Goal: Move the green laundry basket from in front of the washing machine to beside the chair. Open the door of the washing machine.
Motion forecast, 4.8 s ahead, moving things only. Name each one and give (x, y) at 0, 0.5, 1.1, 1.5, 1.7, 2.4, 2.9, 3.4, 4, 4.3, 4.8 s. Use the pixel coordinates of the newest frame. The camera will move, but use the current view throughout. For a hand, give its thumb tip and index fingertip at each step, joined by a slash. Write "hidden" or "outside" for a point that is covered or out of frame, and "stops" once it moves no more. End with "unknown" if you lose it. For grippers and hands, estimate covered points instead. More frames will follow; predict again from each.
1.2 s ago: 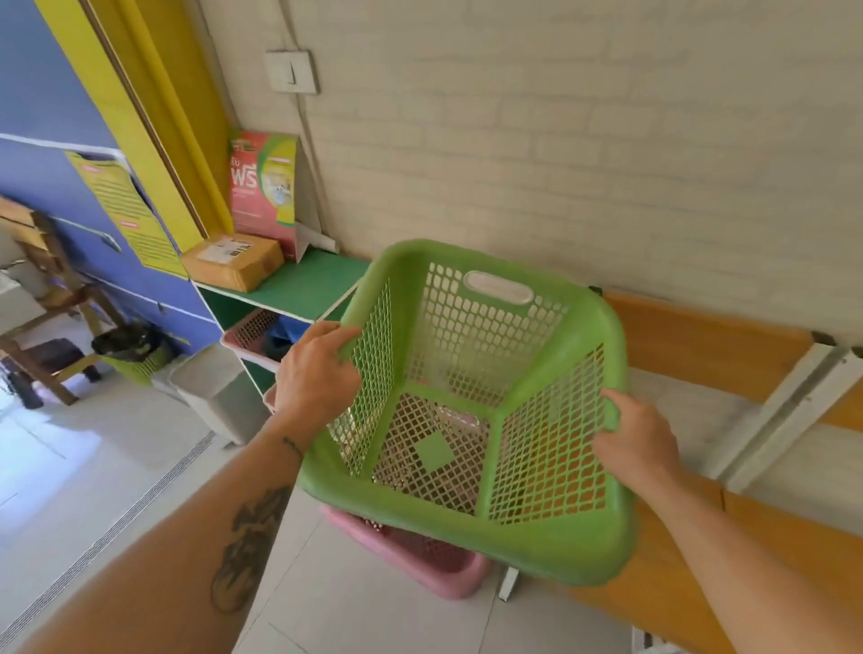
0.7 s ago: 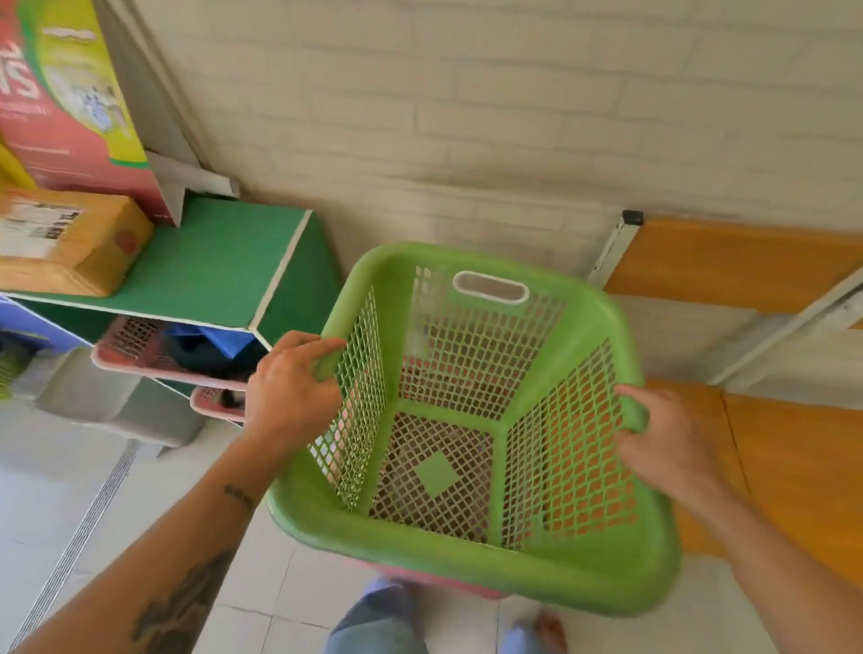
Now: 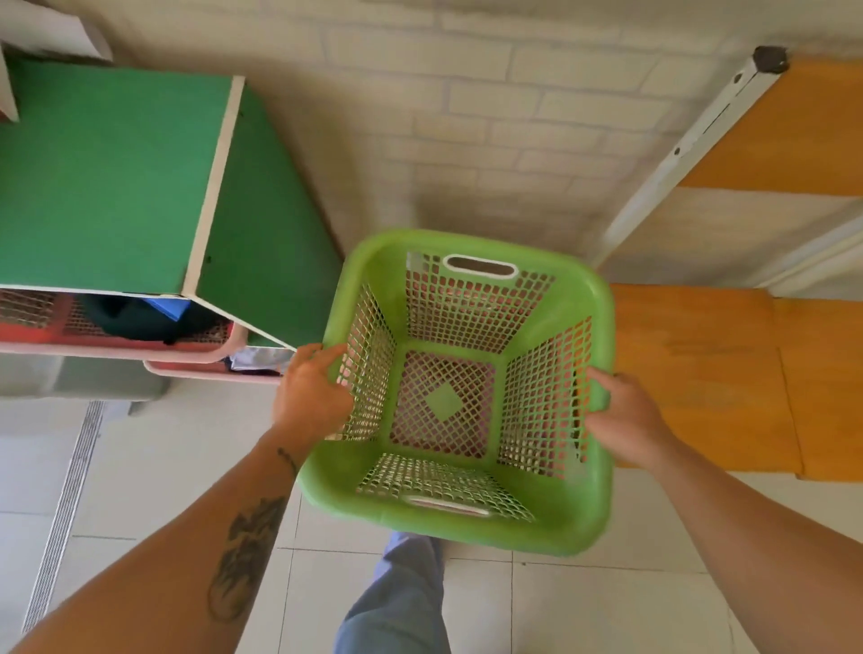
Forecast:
green plastic laundry basket: (458, 394) (495, 414) (495, 414) hidden hidden hidden hidden hidden hidden hidden hidden
left hand: (334, 398)/(346, 351) (435, 400)/(453, 362) outside outside outside unknown
right hand: (589, 425)/(584, 375) (703, 456)/(684, 403) outside outside unknown

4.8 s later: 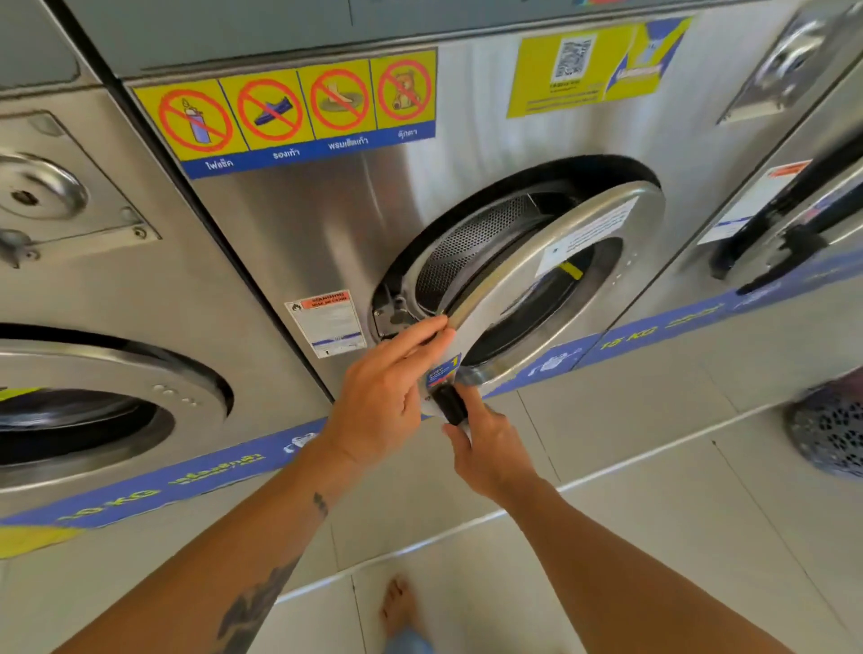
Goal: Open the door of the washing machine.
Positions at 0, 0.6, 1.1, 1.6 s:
round steel and glass washing machine door: (546, 290) (642, 375) (728, 356) (760, 329)
left hand: (416, 370)/(451, 332) (748, 541)/(802, 481) outside outside
right hand: (451, 431)/(456, 387) (770, 582)/(745, 520) outside outside

